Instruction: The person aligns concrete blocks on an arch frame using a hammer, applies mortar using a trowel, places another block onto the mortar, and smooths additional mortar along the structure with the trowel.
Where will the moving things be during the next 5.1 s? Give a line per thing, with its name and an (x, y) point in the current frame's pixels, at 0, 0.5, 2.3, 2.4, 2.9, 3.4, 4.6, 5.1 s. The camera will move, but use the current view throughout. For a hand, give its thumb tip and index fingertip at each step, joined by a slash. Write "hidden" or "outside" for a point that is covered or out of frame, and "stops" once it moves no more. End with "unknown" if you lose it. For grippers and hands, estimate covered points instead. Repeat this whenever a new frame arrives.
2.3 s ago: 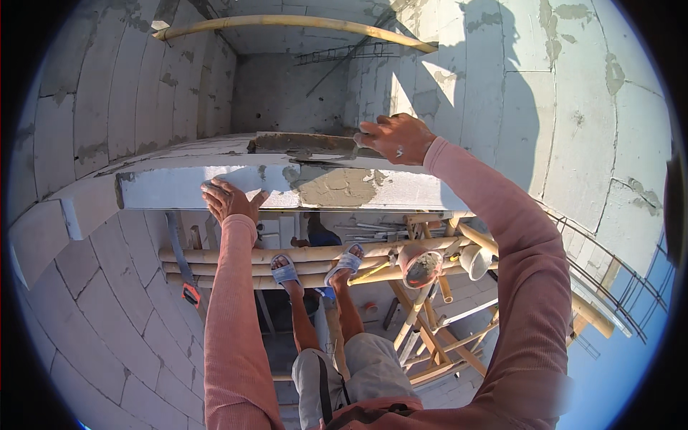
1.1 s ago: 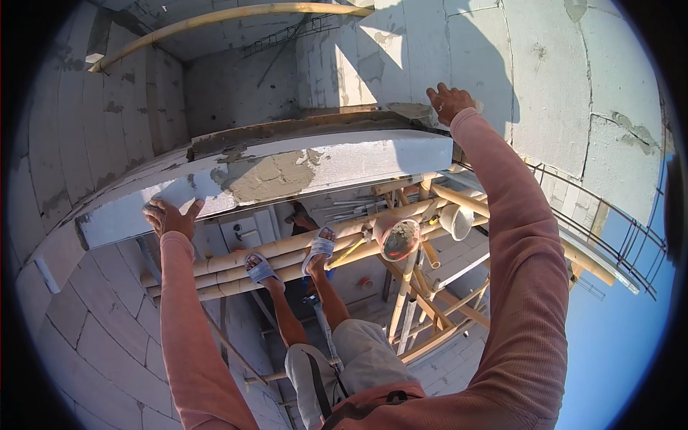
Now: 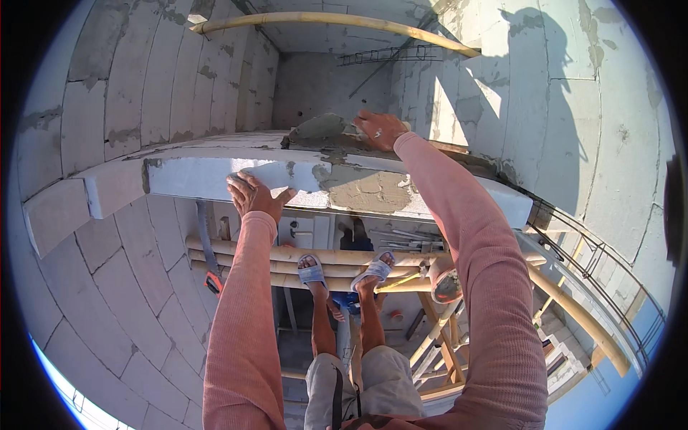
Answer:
pointed masonry trowel with pale handle: (328, 128) (317, 139) (344, 115) (342, 71) (336, 110) (455, 152) (345, 64) (327, 126)
right hand: (369, 137)/(360, 123) (355, 149)/(347, 141) (384, 127)/(383, 125) (372, 104)/(373, 95) (364, 131)/(366, 118) (475, 160)/(477, 150) (364, 108)/(371, 94) (352, 127)/(355, 126)

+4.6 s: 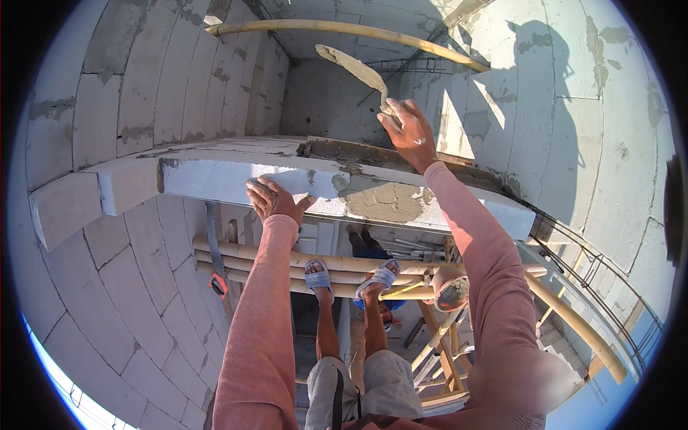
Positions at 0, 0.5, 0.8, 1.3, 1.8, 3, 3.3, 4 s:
pointed masonry trowel with pale handle: (365, 76) (343, 135) (332, 147) (341, 148) (335, 135) (411, 150) (408, 158) (395, 154)
right hand: (382, 121)/(389, 106) (368, 137)/(370, 136) (340, 148)/(348, 141) (365, 144)/(371, 143) (371, 132)/(362, 127) (445, 161)/(442, 152) (439, 166)/(442, 161) (420, 163)/(422, 154)

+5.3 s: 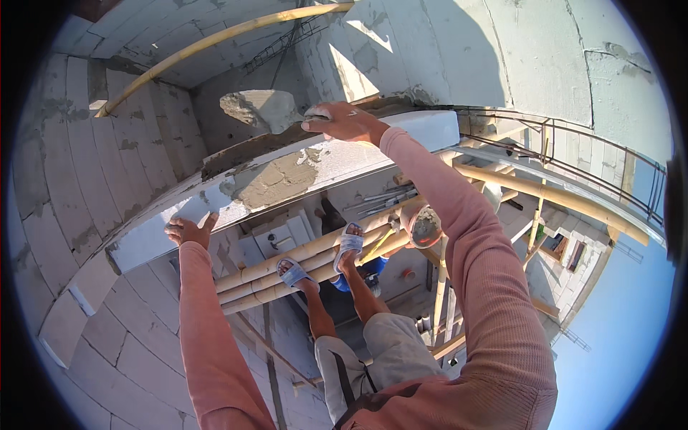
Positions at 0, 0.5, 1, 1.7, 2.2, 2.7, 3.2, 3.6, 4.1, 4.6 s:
pointed masonry trowel with pale handle: (274, 111) (419, 206) (468, 154) (468, 148) (470, 153) (470, 145) (473, 153) (458, 157) (420, 96) (394, 89)
left hand: (219, 213)/(174, 218) (196, 214)/(162, 213) (190, 216)/(161, 214) (193, 218)/(167, 216) (190, 217)/(161, 215) (181, 217)/(151, 213) (191, 217)/(165, 214) (190, 217)/(163, 215) (201, 220)/(163, 219) (210, 219)/(167, 221)
right hand: (310, 130)/(317, 119) (459, 231)/(443, 243) (490, 182)/(474, 189) (485, 165)/(472, 171) (482, 174)/(470, 177) (482, 172)/(470, 179) (481, 180)/(471, 188) (481, 182)/(469, 187) (430, 79)/(422, 74) (389, 80)/(390, 76)

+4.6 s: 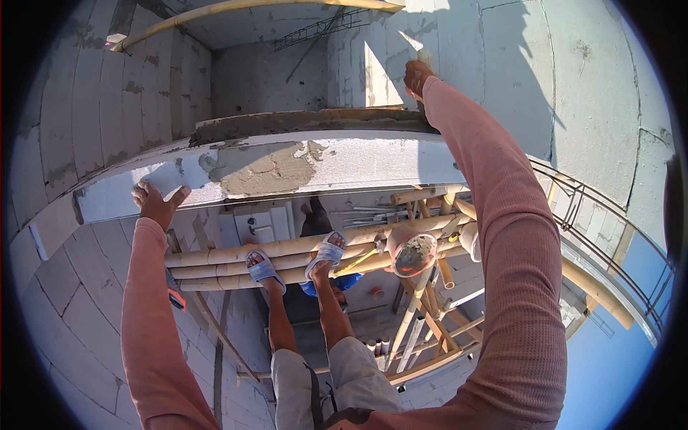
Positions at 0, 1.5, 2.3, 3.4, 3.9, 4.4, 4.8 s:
pointed masonry trowel with pale handle: (421, 104) (439, 116) (403, 101) (380, 106) (375, 106) (379, 242) (494, 204)
left hand: (187, 192)/(143, 182) (190, 191)/(147, 181) (184, 194)/(145, 182) (188, 195)/(145, 184) (189, 188)/(147, 178) (176, 187)/(144, 173) (173, 184)/(148, 170)
right hand: (418, 93)/(421, 90) (458, 114)/(451, 109) (434, 107)/(434, 96) (408, 111)/(407, 105) (396, 114)/(398, 104) (443, 281)/(413, 269) (505, 241)/(490, 245)

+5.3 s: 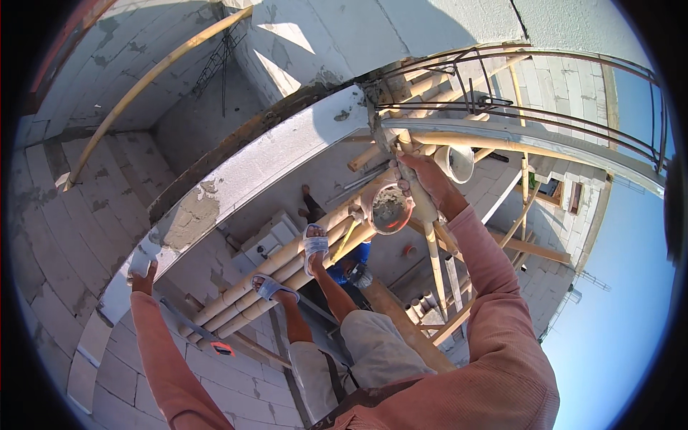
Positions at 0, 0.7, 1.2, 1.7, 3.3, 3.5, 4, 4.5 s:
pointed masonry trowel with pale handle: (382, 133) (380, 134) (375, 122) (289, 73) (202, 127) (158, 175) (261, 76) (169, 166)
left hand: (154, 262)/(137, 265) (151, 262)/(130, 266) (157, 262)/(138, 266) (164, 264)/(137, 271) (174, 254)/(142, 265) stops
right hand: (399, 155)/(392, 170) (392, 155)/(384, 168) (405, 132)/(392, 145) (327, 80)/(333, 70) (188, 136)/(190, 132) (176, 181)/(174, 178) (267, 82)/(264, 74) (183, 169)/(184, 167)

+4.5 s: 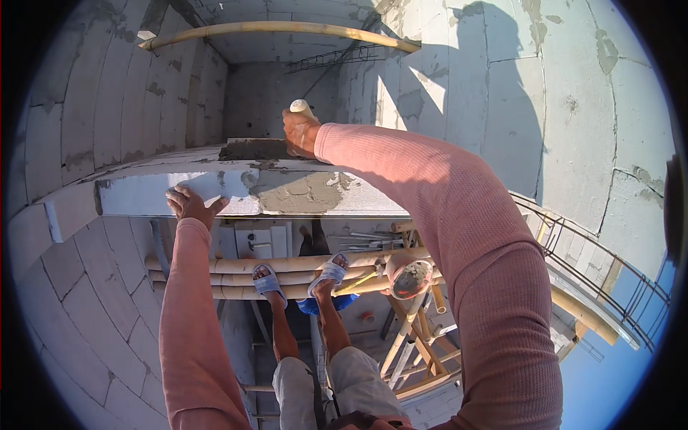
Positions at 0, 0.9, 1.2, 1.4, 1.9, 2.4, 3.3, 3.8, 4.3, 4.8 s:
pointed masonry trowel with pale handle: (301, 120) (256, 142) (346, 142) (407, 144) (451, 204) (364, 310) (375, 245) (401, 219) (388, 203) (370, 159)
left hand: (229, 199)/(180, 184) (237, 195)/(185, 181) (232, 193)/(181, 180) (230, 193)/(181, 176) (218, 181)/(177, 161) (219, 170)/(187, 156) (192, 165)/(173, 172) (179, 181)/(165, 161) (168, 231)/(144, 225) (169, 233)/(152, 229)
right hand: (313, 135)/(314, 134) (272, 131)/(285, 130) (350, 136)/(350, 138) (398, 138)/(405, 142) (483, 218)/(465, 228) (368, 338)/(351, 334) (367, 262)/(356, 256) (391, 228)/(379, 225) (363, 206)/(362, 202) (348, 172)/(354, 169)

